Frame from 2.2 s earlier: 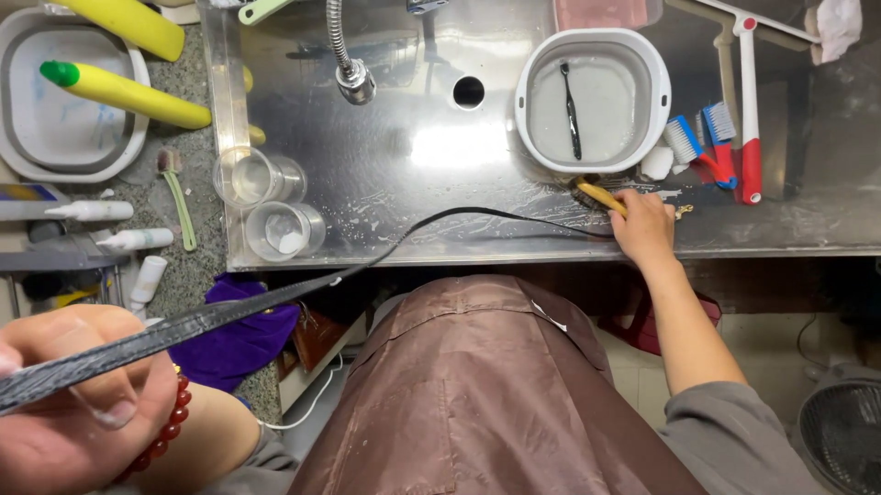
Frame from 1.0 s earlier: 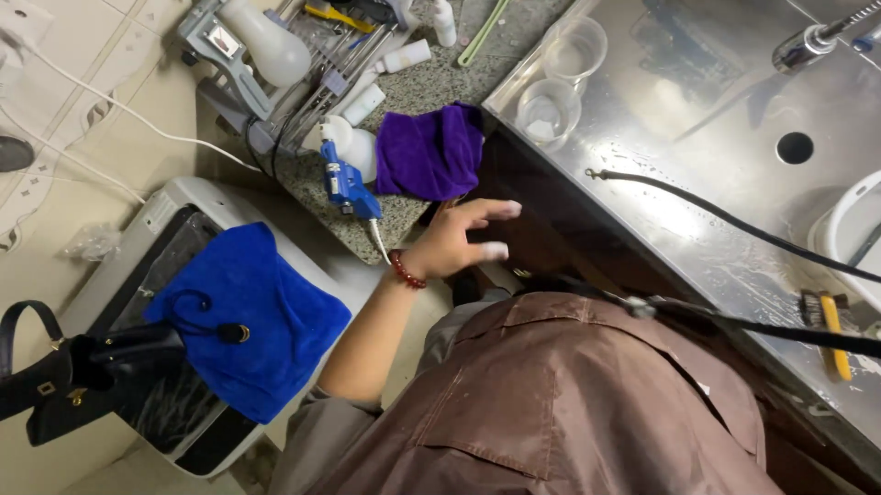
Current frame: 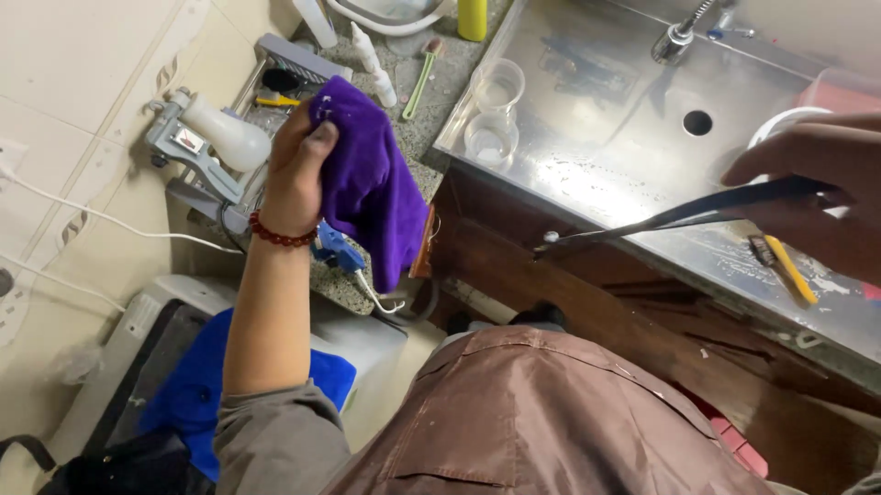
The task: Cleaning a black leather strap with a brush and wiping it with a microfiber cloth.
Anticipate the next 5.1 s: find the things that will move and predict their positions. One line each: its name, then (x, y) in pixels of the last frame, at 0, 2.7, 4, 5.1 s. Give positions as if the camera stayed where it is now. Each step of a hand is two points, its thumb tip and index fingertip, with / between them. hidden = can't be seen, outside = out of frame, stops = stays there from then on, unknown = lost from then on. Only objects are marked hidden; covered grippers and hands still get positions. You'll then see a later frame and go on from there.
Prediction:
black leather strap: (716, 209) (405, 201) (600, 396) (681, 396)
purple microfiber cloth: (369, 179) (446, 377) (562, 349) (604, 352)
left hand: (328, 124)/(357, 113) (395, 371)/(414, 370) (629, 442)/(650, 363) (675, 424)/(696, 410)
right hand: (729, 208)/(728, 179) (517, 110)/(525, 96) (611, 447)/(655, 443) outside

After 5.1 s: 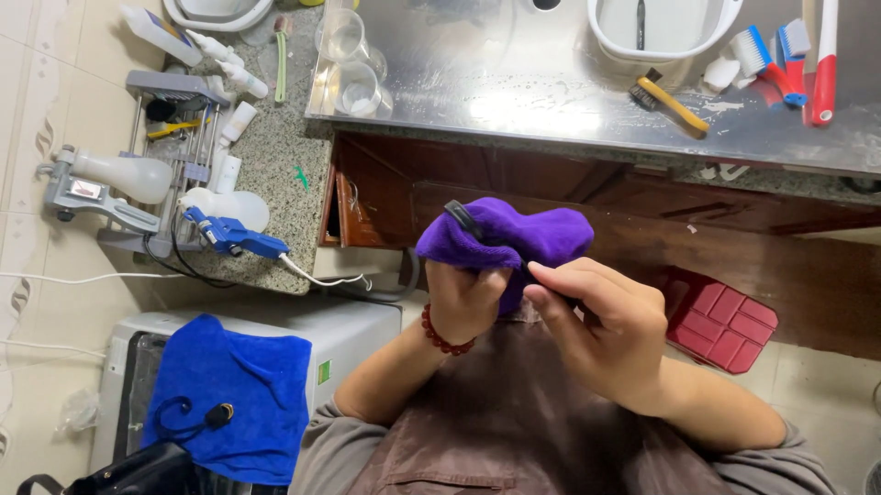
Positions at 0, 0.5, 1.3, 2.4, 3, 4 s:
black leather strap: (468, 221) (487, 231) (503, 237) (562, 267) (500, 255) (542, 290)
purple microfiber cloth: (502, 245) (497, 236) (531, 210) (496, 196) (472, 229) (434, 191)
left hand: (503, 256)/(510, 235) (461, 266)/(487, 213) (503, 255)/(503, 236) (468, 180)/(476, 174) (460, 202)/(473, 200) (398, 160)/(403, 159)
right hand: (531, 291)/(537, 267) (549, 275)/(556, 238) (527, 280)/(544, 246) (617, 337)/(642, 310) (516, 303)/(514, 279) (651, 389)/(647, 387)

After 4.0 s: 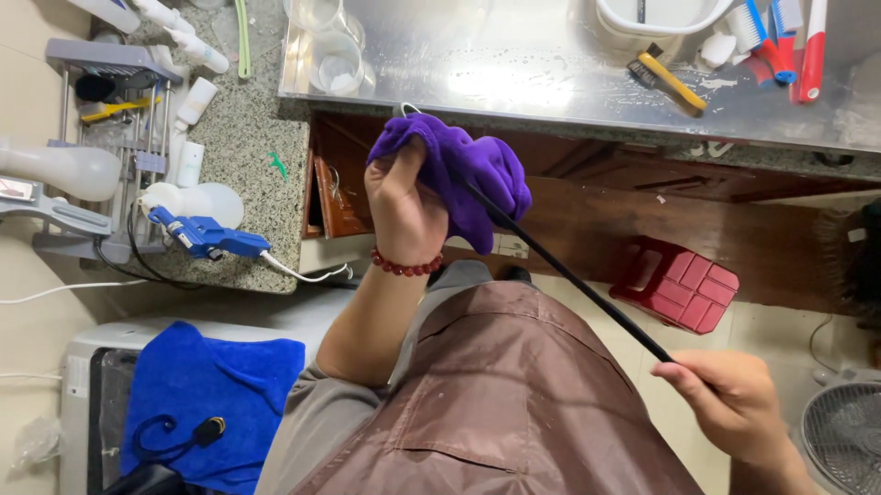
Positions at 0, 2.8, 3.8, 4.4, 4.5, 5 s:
black leather strap: (571, 279) (639, 360) (463, 251) (381, 192) (399, 115) (412, 125)
purple microfiber cloth: (458, 175) (482, 223) (451, 197) (369, 128) (347, 117) (247, 102)
left hand: (415, 139)/(423, 138) (448, 185)/(464, 213) (435, 207)/(442, 182) (352, 151)/(350, 108) (332, 140)/(330, 94) (218, 86)/(258, 52)

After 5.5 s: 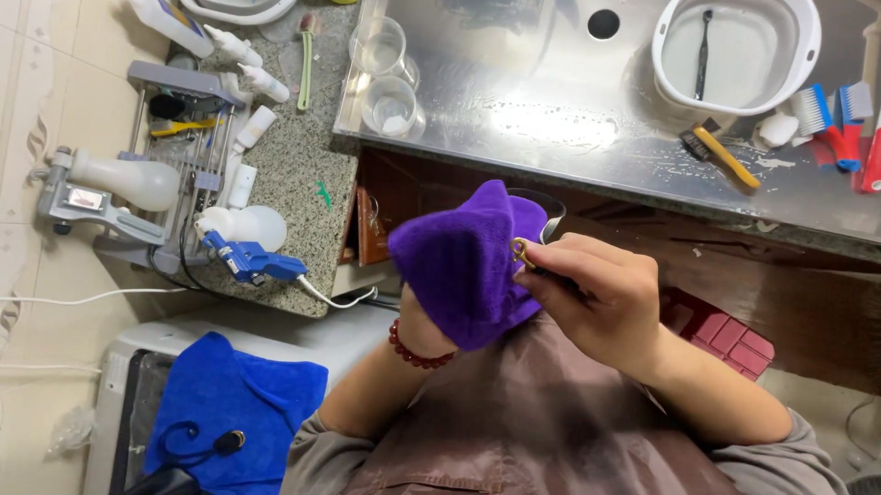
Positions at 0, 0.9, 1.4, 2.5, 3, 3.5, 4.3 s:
black leather strap: (548, 227) (530, 258) (513, 302) (535, 244) (510, 253) (511, 295) (509, 314)
purple microfiber cloth: (468, 261) (463, 279) (453, 277) (465, 284) (464, 284) (469, 300) (477, 297)
left hand: (482, 264)/(495, 228) (485, 291)/(472, 262) (478, 285)/(471, 249) (469, 274)/(488, 267) (485, 297)/(495, 263) (497, 313)/(508, 287) (489, 294)/(506, 288)
right hand: (521, 277)/(526, 248) (499, 299)/(497, 268) (505, 316)/(500, 284) (500, 293)/(520, 279) (492, 310)/(510, 294) (512, 310)/(523, 295) (536, 282)/(524, 276)

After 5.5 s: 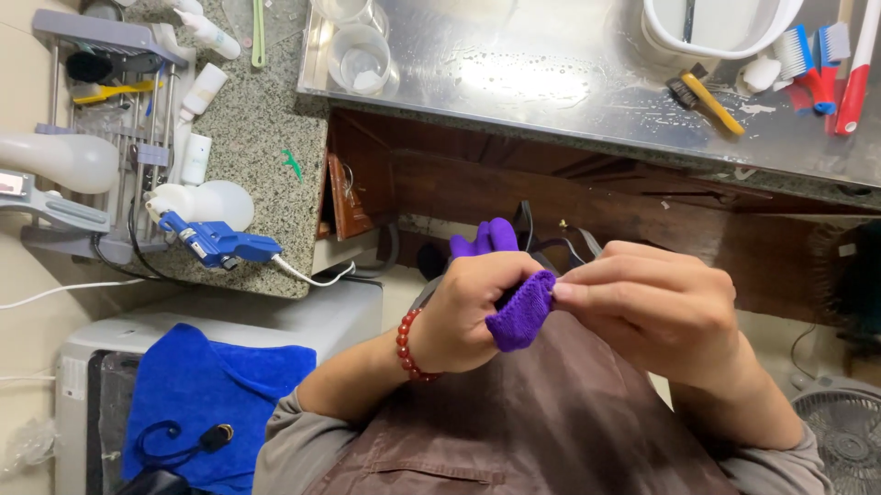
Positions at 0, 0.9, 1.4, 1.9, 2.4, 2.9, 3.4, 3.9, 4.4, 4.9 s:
black leather strap: (544, 254) (547, 229) (547, 282) (553, 252) (559, 191) (627, 141) (621, 89) (522, 91) (496, 62) (538, 104)
purple microfiber cloth: (512, 292) (514, 279) (521, 282) (504, 250) (513, 210) (568, 186) (561, 120) (497, 112) (494, 71) (519, 100)
left hand: (544, 301)/(545, 293) (529, 272)/(551, 267) (534, 266)/(551, 274) (515, 224)/(528, 247) (523, 188)/(521, 196) (560, 148)/(578, 146) (542, 124)/(548, 105) (492, 113)/(494, 91) (484, 63)/(504, 61) (523, 52)/(549, 61)
right hand: (562, 301)/(563, 286) (552, 263)/(543, 248) (567, 249)/(555, 225) (543, 224)/(548, 188) (576, 203)/(582, 173) (631, 178)/(651, 144) (576, 153)/(604, 127) (525, 120)/(538, 108) (507, 115)/(523, 81) outside

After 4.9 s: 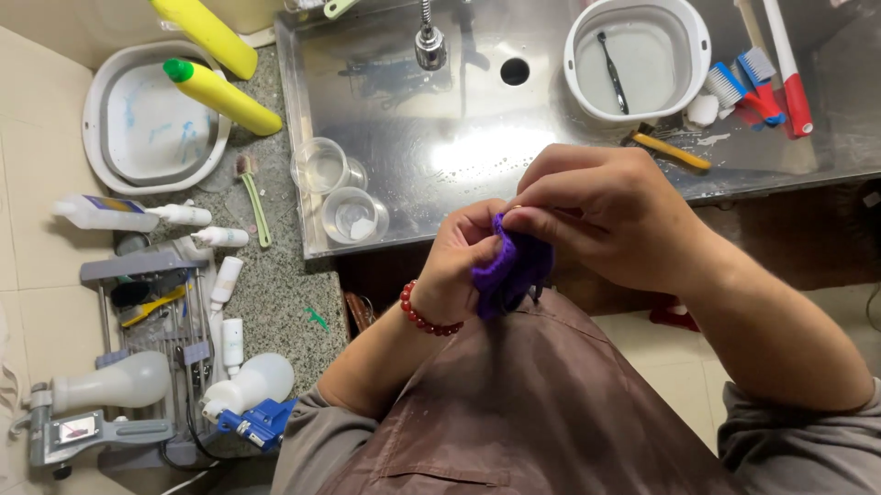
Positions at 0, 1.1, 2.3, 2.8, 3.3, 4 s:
black leather strap: (530, 282) (617, 224) (852, 193) (706, 331) (612, 246) (539, 288)
purple microfiber cloth: (511, 269) (533, 284) (535, 312) (453, 319) (512, 323) (499, 331)
left hand: (501, 237)/(523, 230) (556, 253)/(533, 272) (542, 288)/(526, 297) (459, 309)/(448, 309) (521, 286)/(529, 311) (499, 304)/(525, 315)
right hand: (521, 216)/(517, 195) (646, 256)/(633, 243) unknown

